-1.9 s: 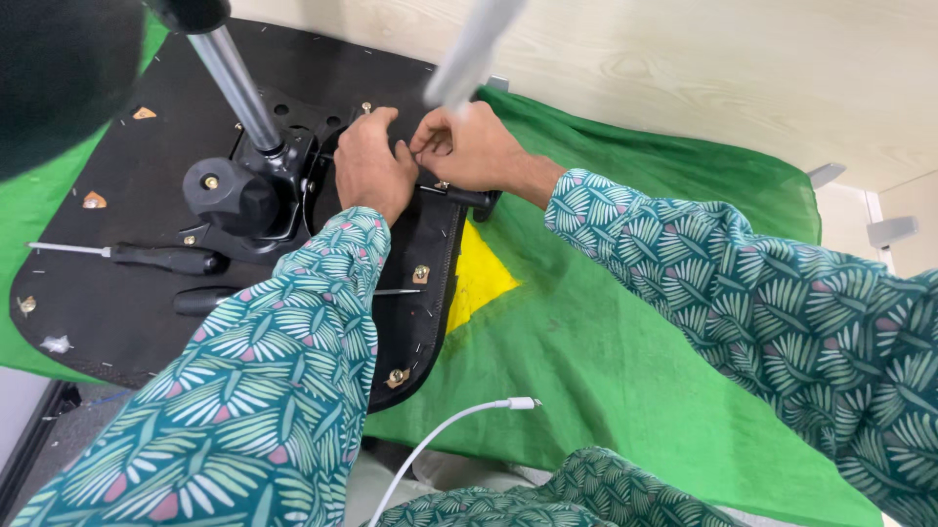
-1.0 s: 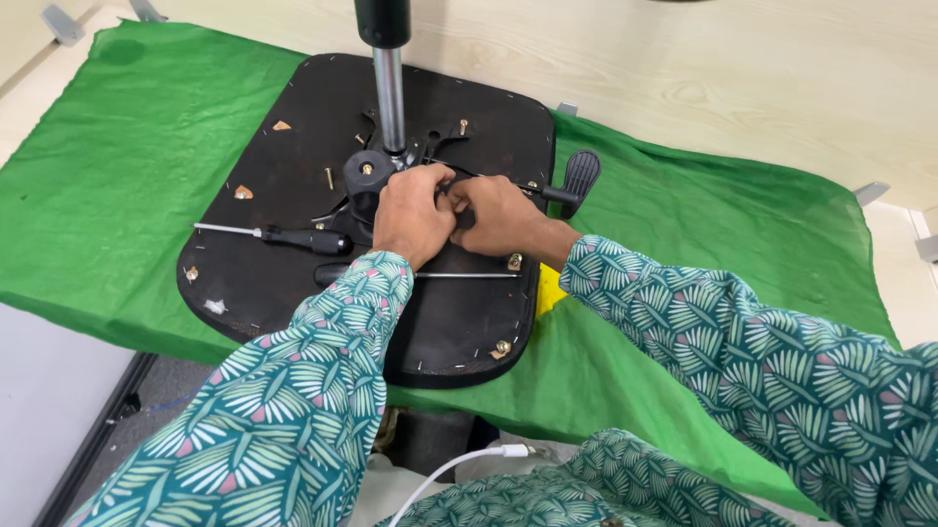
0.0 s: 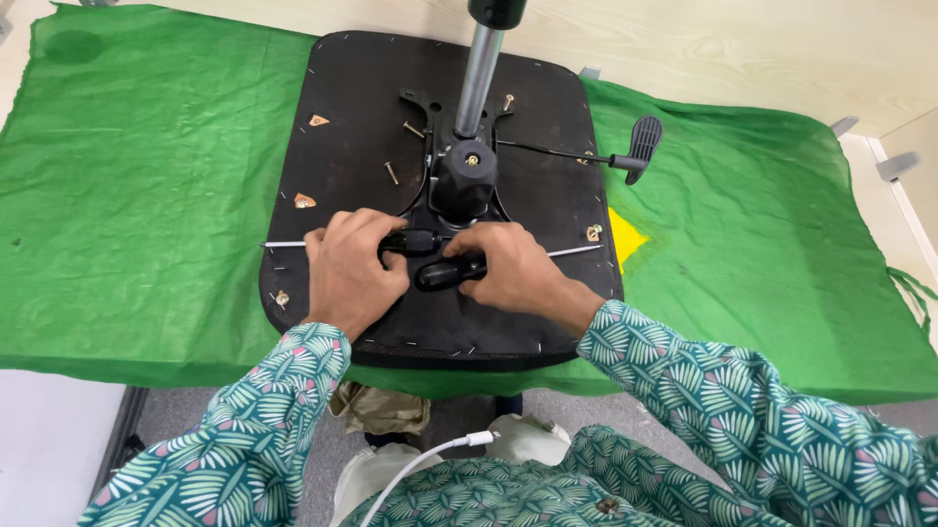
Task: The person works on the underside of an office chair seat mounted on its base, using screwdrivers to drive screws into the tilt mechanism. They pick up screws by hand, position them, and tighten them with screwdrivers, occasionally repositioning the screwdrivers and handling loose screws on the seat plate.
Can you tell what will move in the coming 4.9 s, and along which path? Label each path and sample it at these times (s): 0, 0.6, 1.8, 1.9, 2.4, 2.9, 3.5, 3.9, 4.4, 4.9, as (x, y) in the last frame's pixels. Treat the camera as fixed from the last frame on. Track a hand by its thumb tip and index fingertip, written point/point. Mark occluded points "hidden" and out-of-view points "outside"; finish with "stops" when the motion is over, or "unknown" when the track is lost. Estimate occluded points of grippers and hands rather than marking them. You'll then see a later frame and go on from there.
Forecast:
short black-handled screwdriver: (374, 243) (359, 249) (369, 184) (371, 185) (331, 203) (437, 251) (579, 229) (652, 223) (668, 246) (665, 256)
long black-handled screwdriver: (501, 263) (497, 265) (450, 201) (457, 201) (489, 262) (513, 261) (526, 257) stops
left hand: (389, 257)/(400, 230) (364, 254)/(367, 232) (382, 214)/(347, 182) (377, 209)/(348, 191) (349, 220)/(326, 226) (456, 276)/(441, 271) (607, 261)/(588, 237) (621, 299)/(601, 242) (629, 318)/(615, 307) (623, 320)/(612, 309)
right hand: (467, 287)/(452, 254) (445, 293)/(432, 259) (423, 219)/(420, 159) (432, 222)/(430, 160) (473, 315)/(433, 294) (502, 283)/(510, 252) (605, 205)/(598, 205) (682, 199)/(686, 184) (690, 238)/(695, 215) (690, 245)/(694, 218)

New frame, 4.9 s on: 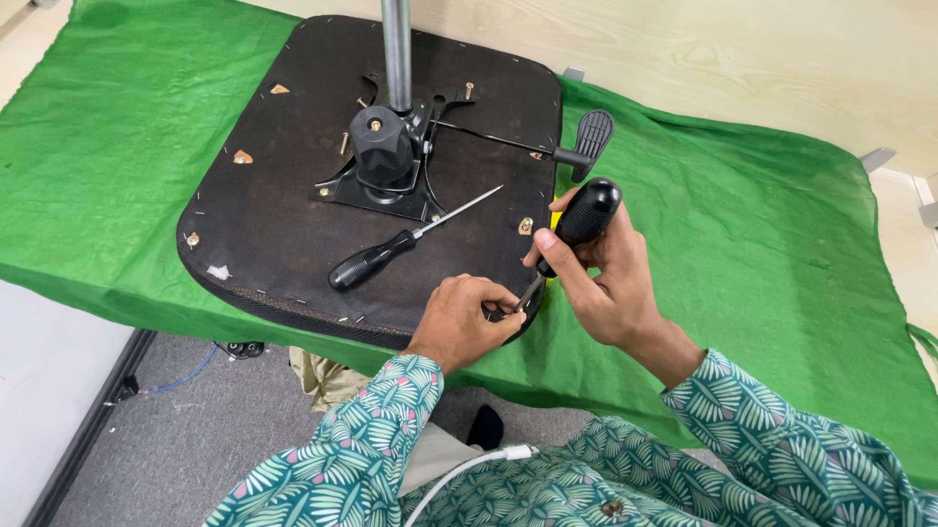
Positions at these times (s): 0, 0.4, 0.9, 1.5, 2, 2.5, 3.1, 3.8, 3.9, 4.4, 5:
short black-handled screwdriver: (555, 253) (571, 250) (576, 250) (571, 250) (566, 258) (556, 264) (563, 260) (559, 206) (545, 214) (492, 259) (443, 269)
long black-handled screwdriver: (415, 236) (415, 236) (415, 236) (415, 236) (415, 236) (415, 236) (415, 236) (415, 236) (415, 236) (417, 235) (403, 219)
left hand: (518, 320)/(513, 308) (520, 321)/(518, 309) (522, 323)/(518, 307) (525, 323)/(512, 310) (522, 328)/(510, 314) (524, 325)/(513, 311) (531, 325)/(512, 316) (526, 325)/(512, 315) (530, 325)/(511, 310) (417, 231)/(399, 251) (400, 243)/(384, 230)
right hand: (546, 233)/(556, 206) (561, 235)/(569, 210) (571, 234)/(579, 210) (552, 262)/(571, 233) (527, 269)/(556, 252) (531, 285)/(539, 269) (548, 282)/(535, 256) (534, 225)/(537, 206) (520, 231)/(525, 209) (498, 276)/(481, 258) (458, 279)/(437, 261)

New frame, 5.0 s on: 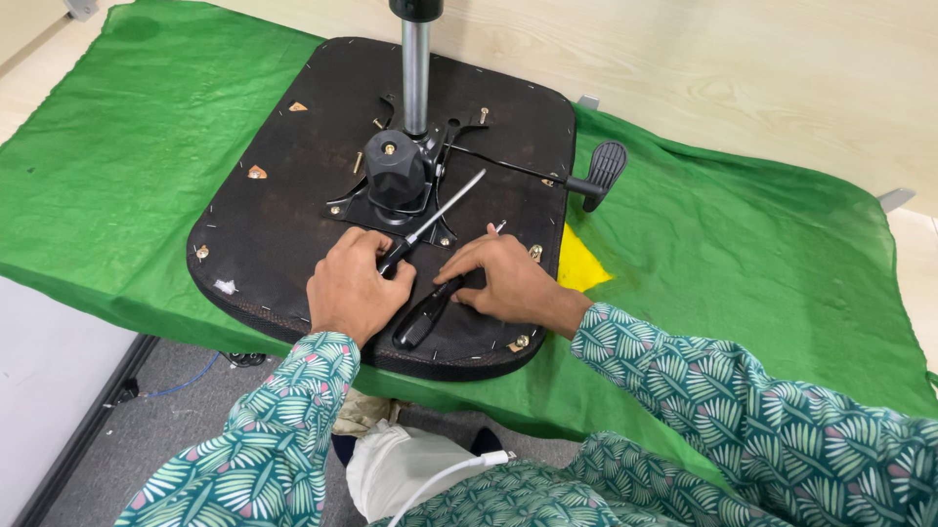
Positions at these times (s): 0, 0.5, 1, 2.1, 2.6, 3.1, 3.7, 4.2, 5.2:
short black-handled screwdriver: (447, 291) (453, 261) (493, 248) (447, 267) stops
long black-handled screwdriver: (410, 240) (448, 232) (522, 241) (556, 236) (556, 242) (567, 262) (576, 250) (560, 322) (557, 326)
left hand: (406, 264)/(391, 250) (440, 259)/(425, 242) (484, 259)/(474, 242) (517, 349)/(512, 333) (520, 347)/(511, 334) (520, 347)/(515, 334) (524, 345)/(517, 333) (523, 352)/(518, 334) (515, 353)/(513, 332)
right hand: (461, 300)/(441, 283) (471, 263)/(466, 226) (498, 262)/(495, 238) (575, 208)/(551, 212) (559, 242)/(539, 218) (579, 264)/(560, 220) (567, 247)/(580, 226) (531, 333)/(539, 332) (516, 338)/(547, 338)

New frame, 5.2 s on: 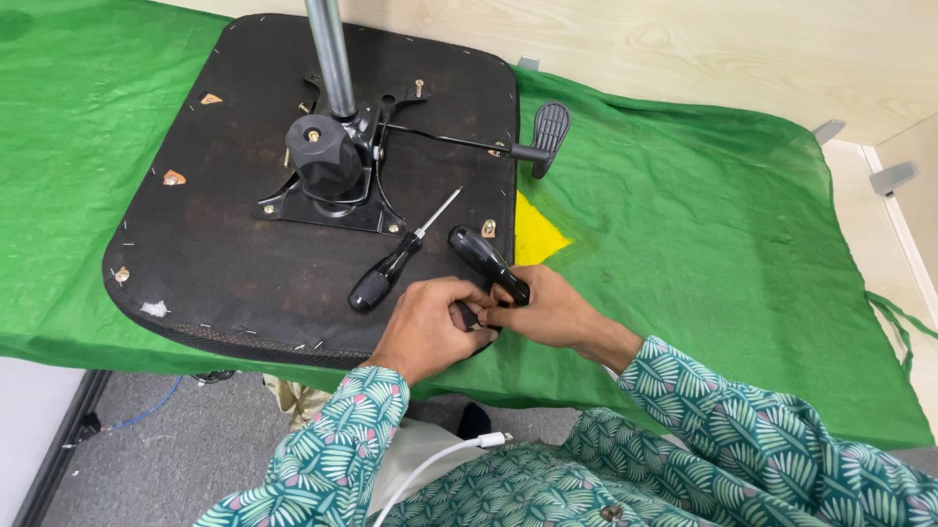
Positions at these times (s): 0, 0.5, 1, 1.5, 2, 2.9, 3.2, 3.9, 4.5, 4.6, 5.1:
long black-handled screwdriver: (526, 299) (523, 302) (529, 260) (536, 237) (538, 237) (533, 251) (529, 250) (537, 253) (530, 299) (527, 302) (523, 307)
right hand: (487, 316)/(517, 312) (487, 316)/(514, 314) (502, 235)/(499, 244) (543, 201)/(527, 208) (540, 218)/(522, 218) (525, 248)/(507, 249) (514, 252)/(503, 242) (479, 243)/(535, 240) (487, 312)/(523, 309) (490, 321)/(518, 318) (488, 315)/(510, 316)

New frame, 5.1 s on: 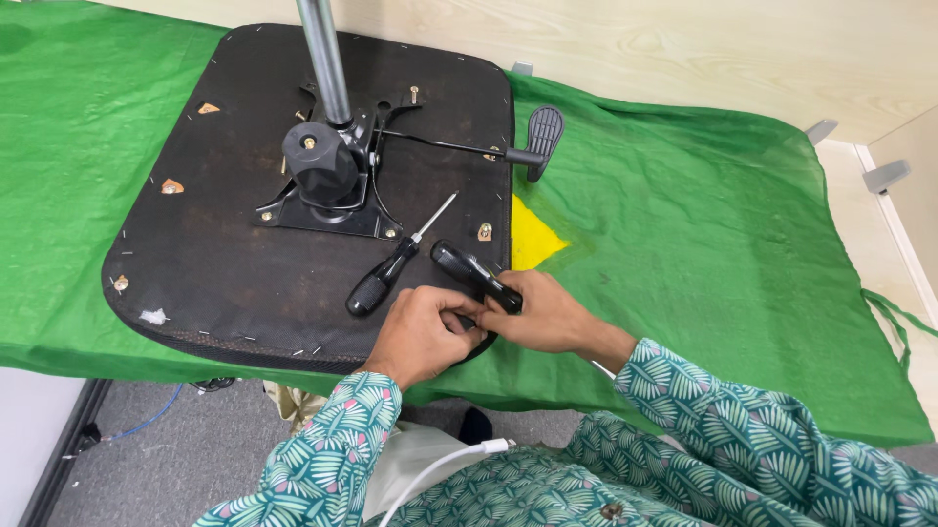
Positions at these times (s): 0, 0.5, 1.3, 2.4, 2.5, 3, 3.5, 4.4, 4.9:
short black-handled screwdriver: (402, 255) (390, 233) (380, 257) (504, 251) (522, 243) (521, 249) (504, 270) (505, 285) (523, 266)
long black-handled screwdriver: (520, 307) (483, 247) (445, 248) (429, 246) stops
left hand: (478, 334)/(481, 312) (410, 269)/(394, 231) (393, 263)/(374, 260) (451, 206)/(474, 204) (467, 230)/(482, 231) (486, 329)/(479, 314) (487, 338)/(478, 316) (486, 330)/(479, 316) (487, 330)/(481, 313)
right hand: (485, 315)/(508, 316) (468, 234)/(481, 254) (432, 254)/(464, 227) (494, 253)/(513, 240) (508, 227)/(520, 226) (524, 235)/(518, 225) (493, 280)/(496, 249) (485, 297)/(478, 281) (501, 280)/(502, 260)

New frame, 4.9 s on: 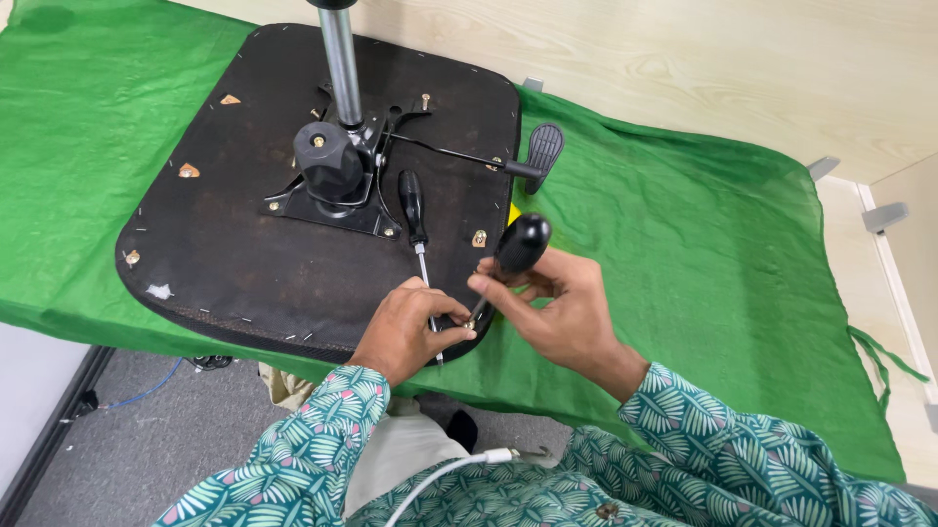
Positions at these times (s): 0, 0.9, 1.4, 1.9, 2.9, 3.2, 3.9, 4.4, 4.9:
short black-handled screwdriver: (501, 274) (498, 302) (500, 301) (501, 279) (493, 274) (496, 261) (496, 293) (491, 269) (527, 239)
right hand: (486, 287)/(489, 267) (482, 321)/(494, 318) (484, 322)/(492, 319) (483, 276)/(479, 276) (479, 287)/(471, 269) (481, 278)/(475, 264) (458, 303)/(480, 300) (475, 288)/(478, 265) (501, 249)/(509, 251)

